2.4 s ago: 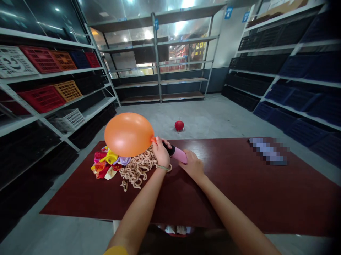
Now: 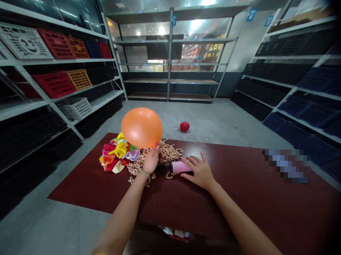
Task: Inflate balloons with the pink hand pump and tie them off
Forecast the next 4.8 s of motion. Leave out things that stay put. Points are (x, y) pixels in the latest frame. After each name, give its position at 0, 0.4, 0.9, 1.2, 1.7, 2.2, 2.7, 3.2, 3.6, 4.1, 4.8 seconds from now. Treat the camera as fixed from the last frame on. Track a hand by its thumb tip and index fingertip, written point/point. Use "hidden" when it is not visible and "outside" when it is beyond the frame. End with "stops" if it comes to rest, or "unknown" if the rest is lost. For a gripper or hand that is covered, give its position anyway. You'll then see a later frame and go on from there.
orange balloon: (142, 128) (158, 125) (181, 136) (183, 135) (190, 137) (180, 134) (188, 138) (190, 140) (182, 138) (187, 139) (182, 136)
beige string piece: (169, 176) (169, 176) (169, 176) (169, 176) (169, 176) (169, 176) (171, 176) (190, 173) (187, 130) (169, 138) (172, 147)
left hand: (160, 147)/(161, 155) (165, 152)/(164, 161) (169, 157)/(167, 159) (169, 157)/(167, 159) (168, 152)/(170, 158) (169, 154)/(169, 157) (170, 154)/(169, 157) (170, 154)/(170, 157) (170, 155)/(170, 158) (168, 153)/(169, 154) (165, 149)/(166, 154)
right hand: (183, 174)/(182, 159) (187, 168)/(183, 160) (173, 158)/(163, 150) (174, 155)/(167, 151) (179, 151)/(174, 149) (177, 171)/(173, 169) (176, 179)/(174, 178) (198, 163)/(197, 163) (188, 119)/(187, 118) (170, 132)/(172, 134) (178, 153)/(178, 153)

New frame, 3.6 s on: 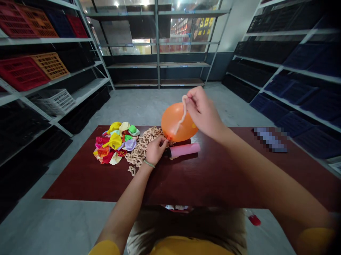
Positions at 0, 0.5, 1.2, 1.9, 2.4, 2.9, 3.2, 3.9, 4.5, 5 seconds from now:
orange balloon: (179, 123) (183, 123) (179, 121) (171, 114) (171, 113) (180, 122) (178, 122) (178, 123) (183, 124) (184, 123)
beige string piece: (184, 113) (163, 125) (168, 134) (169, 135) (170, 136) (175, 138) (180, 138) (183, 140) (183, 146) (183, 148)
left hand: (168, 140)/(167, 144) (166, 139)/(167, 140) (163, 136)/(164, 140) (167, 138)/(166, 142) (168, 140)/(167, 143) (166, 137)/(164, 137) (169, 143)/(175, 138) (179, 149)/(179, 152) (179, 148)/(177, 152) (182, 154)/(180, 152)
right hand: (186, 99)/(184, 99) (166, 117)/(168, 119) (176, 138)/(176, 138) (175, 138)/(173, 139) (177, 137)/(175, 138) (186, 138)/(183, 137) (188, 138)/(185, 136) (189, 137)/(185, 136) (186, 141)/(187, 139) (190, 140)/(186, 140)

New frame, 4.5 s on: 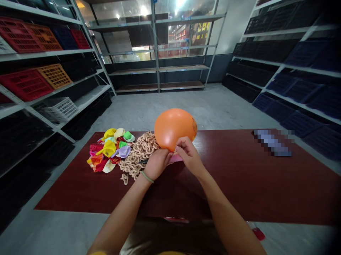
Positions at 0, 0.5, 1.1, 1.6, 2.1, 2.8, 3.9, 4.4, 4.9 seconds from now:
beige string piece: (175, 152) (174, 155) (166, 144) (166, 144) (163, 145) (166, 156) (161, 156) (161, 156) (162, 153)
left hand: (172, 154)/(170, 158) (176, 160)/(174, 158) (168, 152)/(167, 159) (165, 147)/(167, 157) (164, 147)/(163, 151) (168, 156)/(168, 155) (163, 154)/(162, 151) (163, 156)/(165, 153) (162, 151)/(164, 148)
right hand: (176, 147)/(177, 146) (179, 147)/(176, 147) (174, 148)/(166, 143) (176, 146)/(172, 143) (174, 150)/(171, 150) (171, 151)/(169, 151) (168, 153)/(166, 150) (167, 154)/(168, 155) (171, 151)/(169, 150)

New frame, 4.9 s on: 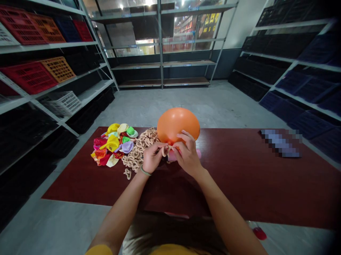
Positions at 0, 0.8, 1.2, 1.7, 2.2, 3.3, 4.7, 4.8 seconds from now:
orange balloon: (178, 126) (179, 126) (177, 125) (171, 121) (174, 91) (193, 121) stops
pink hand pump: (173, 157) (173, 157) (173, 157) (173, 157) (173, 157) (169, 154) (187, 148) (186, 150)
beige string piece: (165, 150) (165, 147) (164, 146) (168, 143) (174, 109) hidden hidden hidden
lavender balloon: (127, 147) (127, 147) (127, 147) (127, 147) (127, 147) (127, 147) (152, 134) (153, 134)
left hand: (165, 148)/(167, 145) (166, 146)/(167, 145) (165, 145)/(166, 144) (170, 142)/(169, 143) (182, 125)/(178, 111) (121, 149)/(122, 144) (149, 130)/(151, 130) (151, 132)/(152, 132)
right hand: (175, 148)/(173, 147) (172, 150)/(174, 144) (176, 147)/(175, 148) (182, 142)/(183, 135) (189, 138)/(187, 132) (169, 160)/(168, 147) (185, 153)/(186, 141) (185, 154)/(186, 142)

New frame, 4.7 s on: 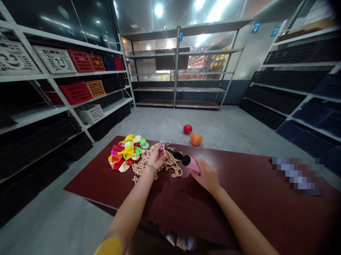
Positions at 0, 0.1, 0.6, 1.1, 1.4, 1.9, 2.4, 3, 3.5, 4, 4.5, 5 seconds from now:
pink hand pump: (192, 164) (192, 166) (192, 165) (191, 165) (190, 165) (189, 165) (191, 165) (185, 166) (184, 166) (188, 163) (185, 166) (186, 165)
lavender balloon: (163, 147) (163, 147) (158, 142) (161, 144) (164, 146) (166, 144) (168, 143) (136, 118) (149, 132) (150, 117) (129, 112) (149, 139)
left hand: (161, 143)/(162, 144) (162, 145)/(163, 145) (160, 145)/(158, 140) (168, 148)/(160, 143) (170, 150)/(162, 144) (171, 148)/(171, 146) (177, 140)/(180, 145) (147, 127)/(150, 133) (165, 139)/(166, 146) (164, 131)/(167, 138) (145, 123)/(147, 130) (164, 145)/(166, 151)
right hand: (191, 169)/(193, 157) (190, 170)/(192, 159) (191, 170)/(193, 159) (190, 170)/(192, 159) (189, 170)/(191, 159) (189, 169)/(191, 158) (190, 171)/(191, 159) (186, 173)/(189, 163) (188, 173)/(190, 165) (187, 171)/(191, 163) (186, 173)/(188, 165) (192, 172)/(192, 163)

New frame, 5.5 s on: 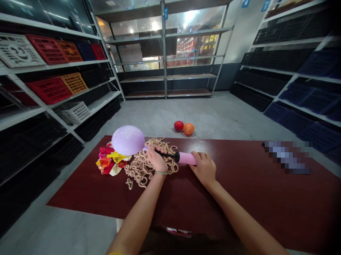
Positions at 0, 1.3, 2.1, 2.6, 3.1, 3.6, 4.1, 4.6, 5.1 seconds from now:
lavender balloon: (128, 140) (109, 129) (115, 131) (104, 129) (125, 132) (130, 131) (107, 142) (116, 130) (138, 126)
left hand: (152, 144)/(155, 149) (137, 133)/(138, 138) (145, 136)/(147, 141) (132, 134)/(132, 139) (151, 139)/(153, 144) (158, 139)/(160, 144) (142, 139)/(145, 144) (148, 137)/(150, 142) (164, 140)/(168, 147)
right hand: (193, 161)/(193, 152) (189, 163)/(188, 154) (190, 162)/(189, 153) (187, 165)/(184, 156) (188, 165)/(186, 155) (192, 162)/(191, 153) (199, 158)/(198, 150) (194, 162)/(191, 152) (194, 161)/(193, 152)

